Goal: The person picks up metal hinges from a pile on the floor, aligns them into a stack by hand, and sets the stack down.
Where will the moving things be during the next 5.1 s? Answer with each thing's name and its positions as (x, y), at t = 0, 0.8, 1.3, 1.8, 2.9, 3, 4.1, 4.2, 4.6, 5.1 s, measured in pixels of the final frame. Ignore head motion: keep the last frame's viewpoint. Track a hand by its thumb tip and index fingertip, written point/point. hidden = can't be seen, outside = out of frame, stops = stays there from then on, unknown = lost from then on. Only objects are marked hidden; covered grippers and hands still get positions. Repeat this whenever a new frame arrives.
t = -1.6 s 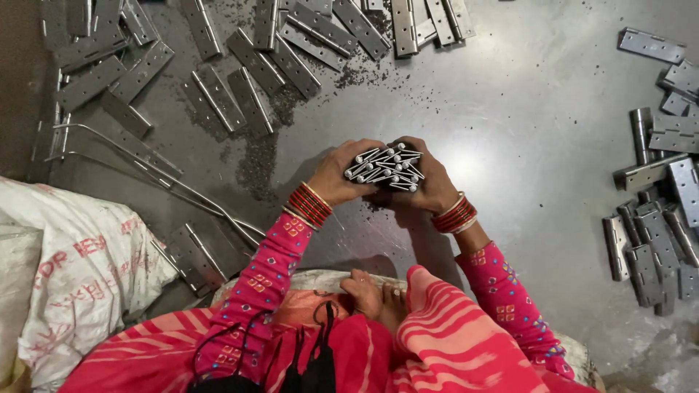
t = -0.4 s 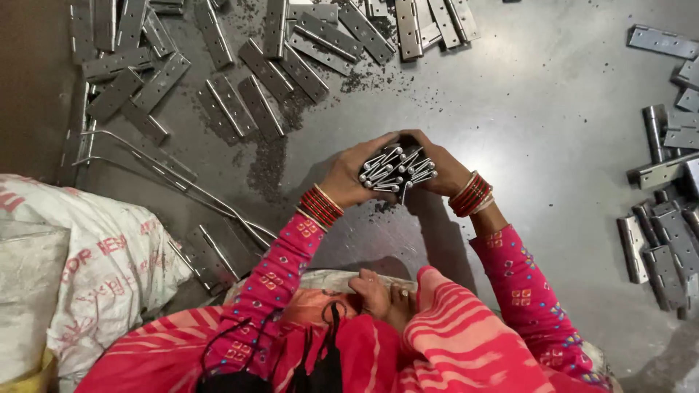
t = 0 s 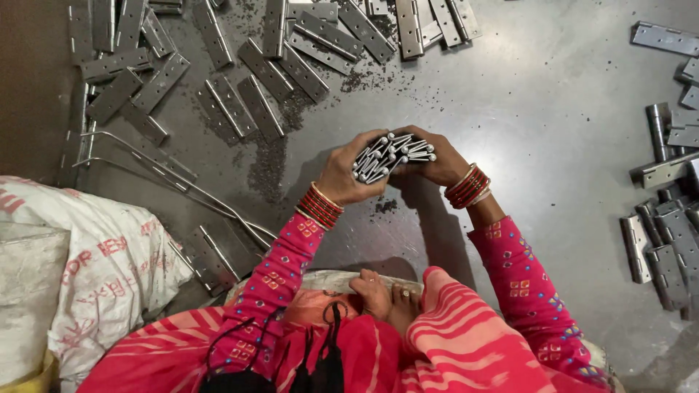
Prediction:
bundle of steel hinges: (391, 156) (395, 145) (394, 160) (402, 137) (512, 196) (575, 197) hidden hidden hidden hidden
folded steel hinge: (261, 107) (261, 107) (261, 107) (261, 107) (261, 107) (261, 107) (261, 107) (261, 107) (261, 107) (257, 86)
left hand: (390, 181)/(384, 129) (397, 161)/(381, 127) (394, 185)/(387, 118) (394, 157)/(385, 120) (514, 205)/(495, 176) (563, 216)/(554, 186) (351, 197)/(345, 175) (308, 177)/(297, 159) (241, 87)/(218, 73) (244, 91)/(215, 71)
right hand: (396, 170)/(393, 136) (398, 162)/(399, 134) (397, 198)/(403, 120) (402, 172)/(408, 118) (526, 192)/(503, 178) (590, 209)/(563, 185) (497, 131)/(498, 122) (447, 131)/(449, 122) (296, 118)/(310, 108) (273, 113)/(287, 94)

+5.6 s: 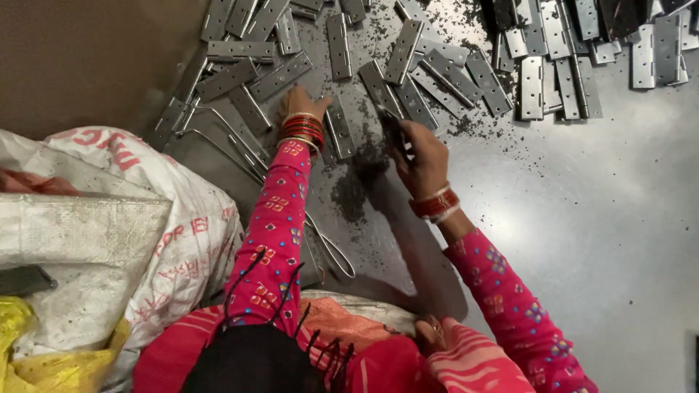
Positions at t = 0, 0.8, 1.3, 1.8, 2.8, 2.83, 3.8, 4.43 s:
stack of steel hinges: hidden hidden hidden (424, 215) (481, 216) (480, 215) (474, 228) (485, 225)
folded steel hinge: (395, 133) (452, 171) (490, 199) hidden hidden hidden hidden hidden
folded steel hinge: (336, 129) (317, 138) (367, 194) (441, 220) hidden hidden hidden hidden
folded steel hinge: (449, 79) (449, 79) (449, 79) (449, 79) (449, 79) (449, 79) (451, 134) (489, 258)
left hand: (327, 101)/(303, 90) (308, 123)/(297, 120) (332, 145)/(317, 135) (419, 182)/(413, 171) (420, 76)/(402, 53) (424, 76)/(403, 53) (443, 122)/(442, 112) (462, 250)/(466, 240)
right hand: (393, 138)/(395, 126) (452, 189)/(460, 183) (483, 187)/(477, 188) (421, 211)/(432, 209) (481, 202)/(475, 199) (480, 202)/(474, 200) (476, 211)/(470, 207) (507, 214)/(488, 207)

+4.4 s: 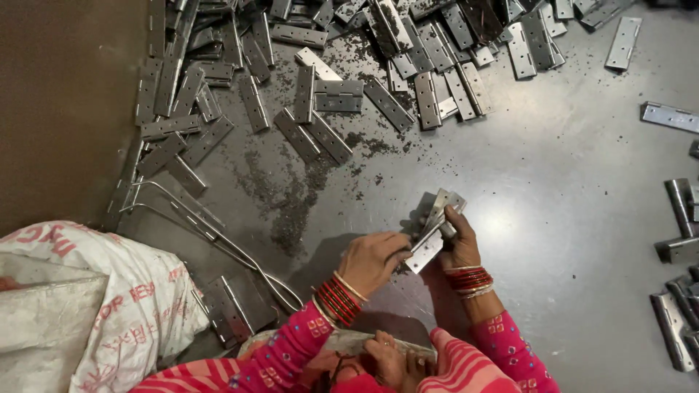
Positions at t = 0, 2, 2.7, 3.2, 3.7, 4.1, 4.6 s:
stack of steel hinges: (439, 222) hidden (425, 189) (428, 227) (440, 222) stops
folded steel hinge: (296, 135) (296, 135) (296, 135) (296, 135) (309, 103) (302, 90) (378, 170)

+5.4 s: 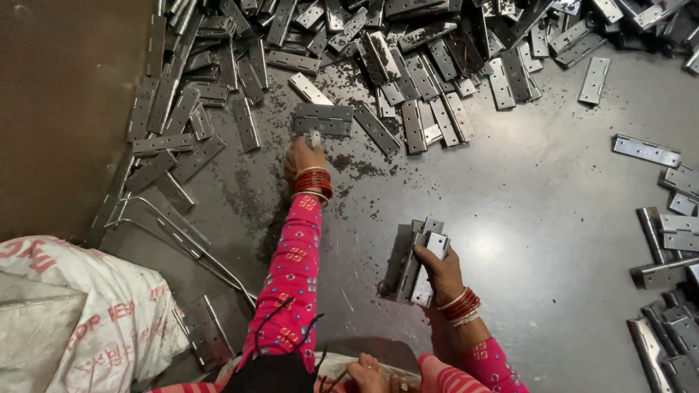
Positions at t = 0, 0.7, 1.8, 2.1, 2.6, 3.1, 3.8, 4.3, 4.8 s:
stack of steel hinges: (423, 262) (426, 260) (428, 265) (427, 272) (429, 272) (434, 273) (430, 270) (615, 258) hidden
folded steel hinge: (313, 144) (414, 272) hidden hidden hidden hidden hidden hidden hidden
wide steel hinge: (322, 120) (322, 120) (346, 189) (424, 282) hidden hidden hidden hidden hidden
folded steel hinge: (376, 130) (376, 130) (376, 130) (376, 130) (390, 131) (361, 135) (435, 252) hidden hidden
left hand: (318, 149)/(303, 141) (406, 234)/(399, 228) (347, 176)/(349, 175) (432, 250)/(418, 222) (381, 145)/(382, 143) (353, 150)/(352, 142) (416, 244)/(410, 224) (358, 272)/(350, 254) (360, 283)/(357, 263)
right hand: (419, 249)/(421, 236) (434, 255)/(428, 241) (427, 255)/(421, 245) (437, 256)/(424, 249) (431, 259)/(422, 252) (433, 258)/(423, 251) (450, 258)/(427, 248) (664, 254)/(638, 243) (649, 212)/(660, 212)

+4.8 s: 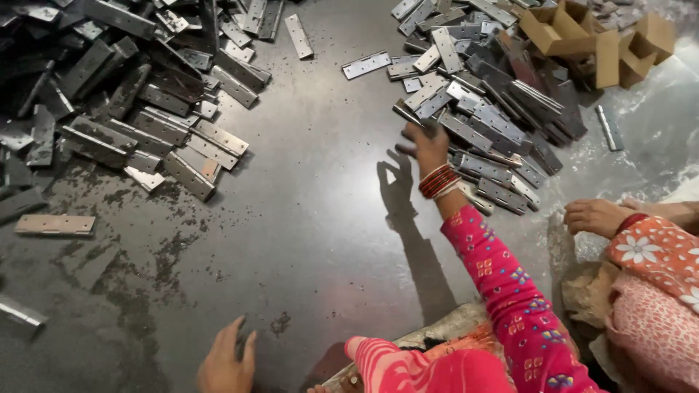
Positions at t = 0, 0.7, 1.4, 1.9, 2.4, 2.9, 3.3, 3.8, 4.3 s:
bunch of steel hinges: hidden hidden (151, 144) (143, 147) (144, 148) (142, 153) (139, 152) (154, 158) (161, 153)
left hand: (249, 335)/(238, 319) (162, 174)/(142, 168) (165, 153)/(149, 139) (128, 135)/(107, 151) (150, 148)/(124, 162) (147, 146)/(125, 163) (142, 145)/(124, 162) (135, 136)/(122, 163) (145, 137)/(128, 164)
right hand: (412, 126)/(423, 120) (216, 148)/(235, 132) (204, 153)/(216, 143) (144, 140)/(165, 124) (156, 145)/(169, 127) (219, 83)/(226, 63) (208, 115)/(202, 108) (161, 120)/(192, 104) (155, 127)/(188, 121)

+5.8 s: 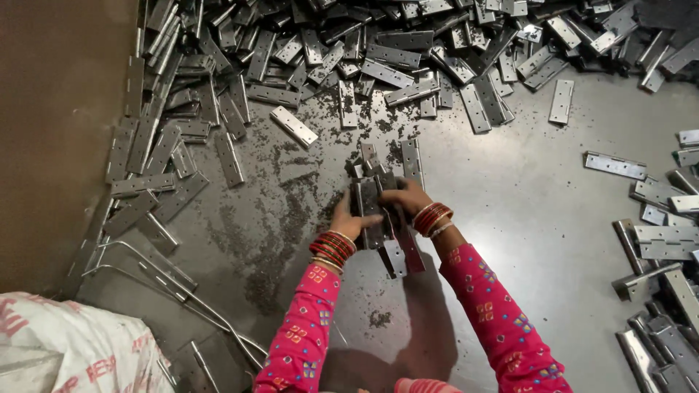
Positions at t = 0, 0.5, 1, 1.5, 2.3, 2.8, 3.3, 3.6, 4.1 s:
bunch of steel hinges: (382, 213) (382, 248) (367, 259) (374, 243) (395, 264) (425, 249) (434, 262) (439, 261) (461, 250)
folded steel hinge: hidden hidden (371, 224) (398, 168) stops
left hand: (378, 220)/(360, 192) (381, 251)/(353, 219) (378, 269)/(354, 216) (371, 260)/(363, 223) (398, 284)/(390, 236) (411, 270)/(400, 237) (434, 289)/(425, 226) (431, 283)/(431, 233) (448, 267)/(434, 234)
right hand: (383, 196)/(382, 190) (379, 236)/(381, 219) (363, 289)/(364, 229) (368, 264)/(373, 228) (392, 296)/(402, 235) (421, 272)/(426, 242) (426, 306)/(441, 231) (422, 292)/(432, 248) (441, 270)/(448, 248)

